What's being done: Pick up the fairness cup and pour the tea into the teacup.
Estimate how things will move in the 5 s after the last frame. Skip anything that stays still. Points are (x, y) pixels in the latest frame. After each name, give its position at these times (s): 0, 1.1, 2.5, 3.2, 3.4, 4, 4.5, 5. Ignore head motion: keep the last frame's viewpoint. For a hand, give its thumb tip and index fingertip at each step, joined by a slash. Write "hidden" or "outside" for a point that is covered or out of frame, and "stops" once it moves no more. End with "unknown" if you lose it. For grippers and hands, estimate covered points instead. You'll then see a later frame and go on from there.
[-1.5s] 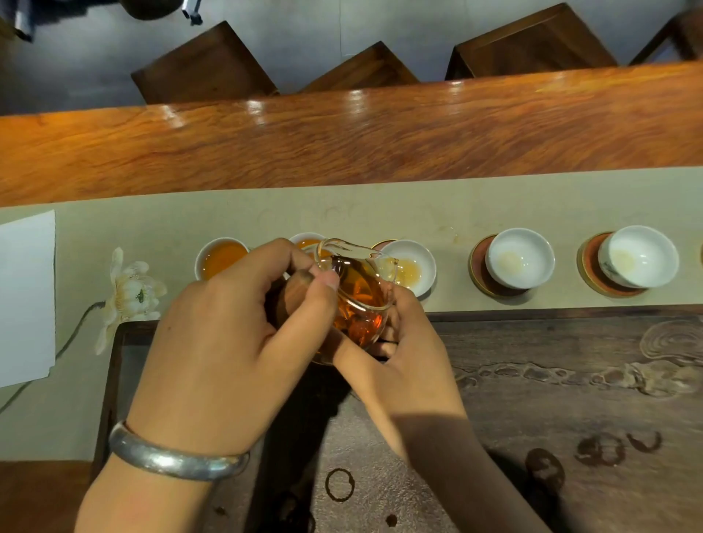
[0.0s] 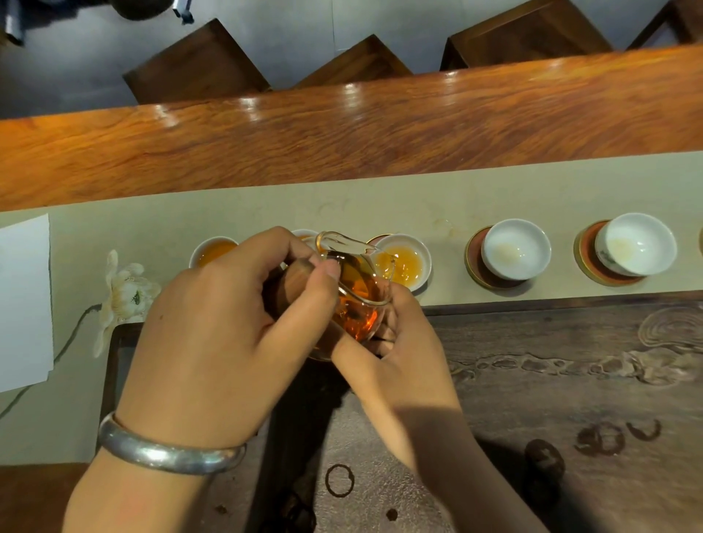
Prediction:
glass fairness cup with wooden handle: (347, 295) (347, 295) (356, 287) (378, 318) (383, 329) hidden hidden outside
left hand: (337, 261)/(329, 286) (350, 267)/(330, 279) (353, 272)/(339, 273) (350, 358)/(351, 358) (350, 383)/(354, 374) unknown
right hand: (307, 338)/(331, 281) (300, 338)/(324, 282) (306, 338)/(330, 271) (345, 391)/(387, 283) (354, 400)/(394, 275) outside unknown

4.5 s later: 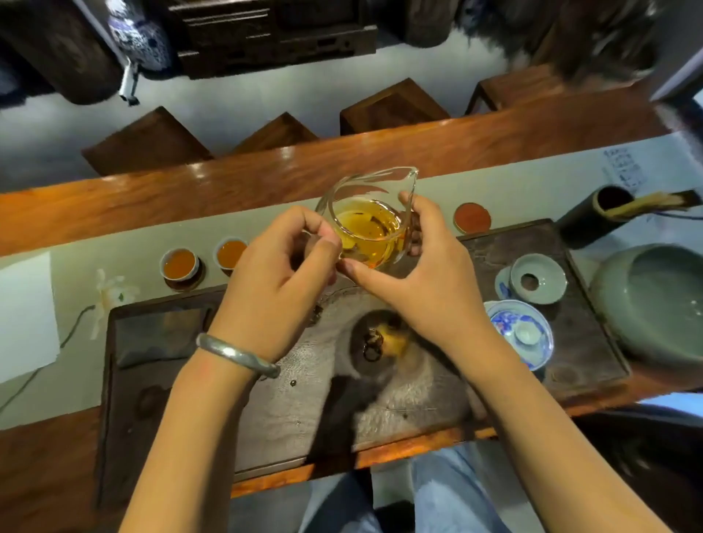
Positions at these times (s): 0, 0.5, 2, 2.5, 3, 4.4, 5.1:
glass fairness cup with wooden handle: (367, 223) (387, 213) (332, 237) (328, 237) (332, 230) stops
left hand: (333, 232)/(338, 246) (372, 226)/(376, 238) unknown
right hand: (342, 264)/(388, 191) (373, 256)/(388, 192) (316, 256)/(326, 232) (312, 253)/(321, 233) (313, 252)/(321, 233) (318, 251)/(323, 235) (321, 251)/(322, 237)

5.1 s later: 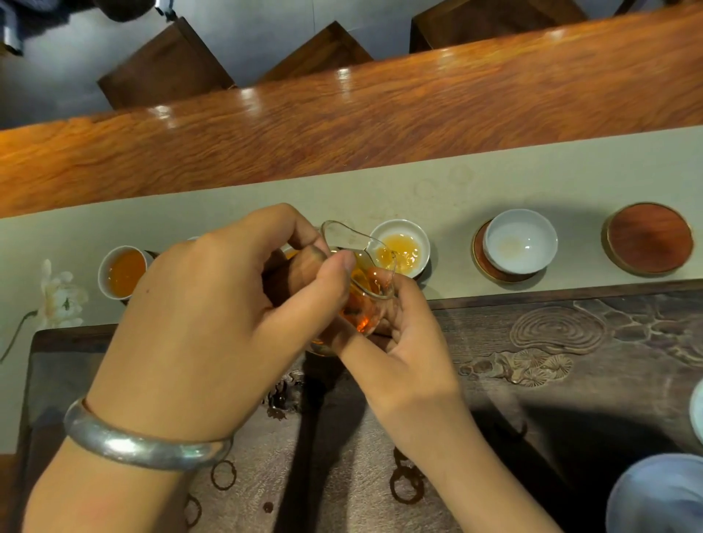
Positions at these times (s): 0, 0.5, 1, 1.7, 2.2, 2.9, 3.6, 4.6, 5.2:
glass fairness cup with wooden handle: (353, 290) (355, 297) (356, 295) (357, 290) (352, 290) (358, 286) (511, 275) (550, 265) (536, 263)
left hand: (362, 253)/(332, 269) (370, 259)/(337, 273) (375, 259)/(336, 275) (388, 261)/(364, 253) (380, 251)/(357, 246) (359, 262)/(337, 261) (525, 281)/(482, 269) (603, 231)/(553, 236) (616, 225)/(532, 226)
right hand: (313, 335)/(335, 271) (315, 333)/(338, 275) (315, 335)/(335, 276) (318, 327)/(333, 274) (314, 327)/(328, 273) (303, 341)/(359, 250) (450, 325)/(495, 240) (505, 290)/(511, 237) (494, 293)/(497, 238)

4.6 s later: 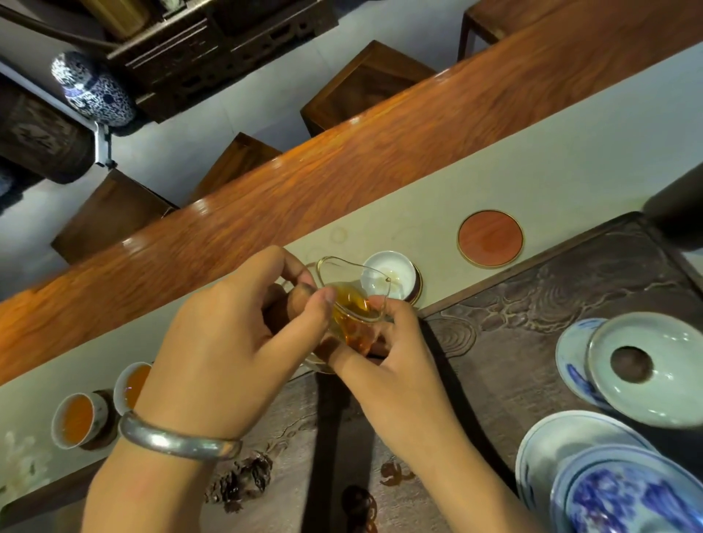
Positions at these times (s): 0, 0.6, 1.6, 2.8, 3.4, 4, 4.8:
glass fairness cup with wooden handle: (347, 312) (344, 312) (348, 296) (348, 291) (349, 291) (354, 283) (357, 273)
left hand: (338, 289)/(319, 299) (344, 282)/(316, 292) (358, 260)/(330, 269) (365, 247)/(339, 255) (376, 242)/(349, 247) (389, 236)/(358, 238) (399, 226)/(365, 228)
right hand: (313, 345)/(353, 287) (314, 348)/(350, 289) (315, 321)/(343, 280) (317, 317)/(342, 273) (309, 307)/(348, 286) (314, 295)/(351, 271) (332, 279)/(355, 256)

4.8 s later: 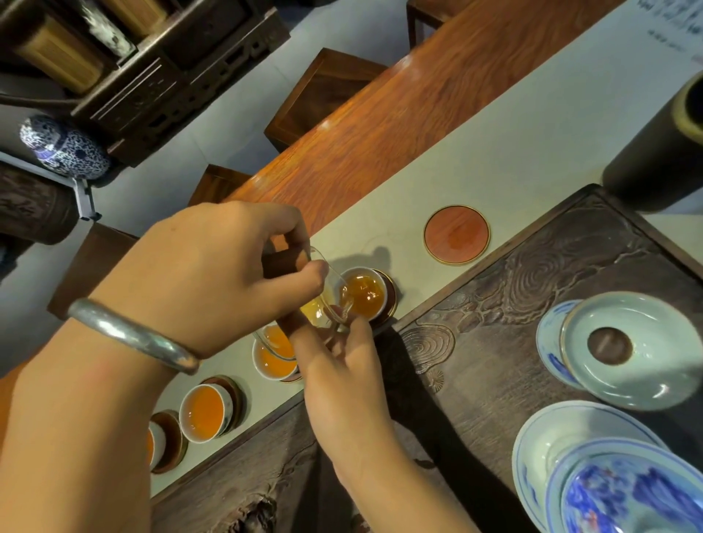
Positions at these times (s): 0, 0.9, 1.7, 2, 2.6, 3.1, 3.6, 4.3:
glass fairness cup with wooden handle: (311, 308) (310, 310) (308, 311) (276, 341) (267, 466) outside outside outside
left hand: (333, 260)/(307, 262) (349, 266)/(319, 266) (273, 308)/(267, 307) (221, 380)/(231, 371) outside outside outside outside
right hand: (287, 319)/(316, 284) (295, 337)/(310, 305) (252, 354)/(330, 278) (229, 411)/(320, 293) outside/(281, 408) outside outside outside

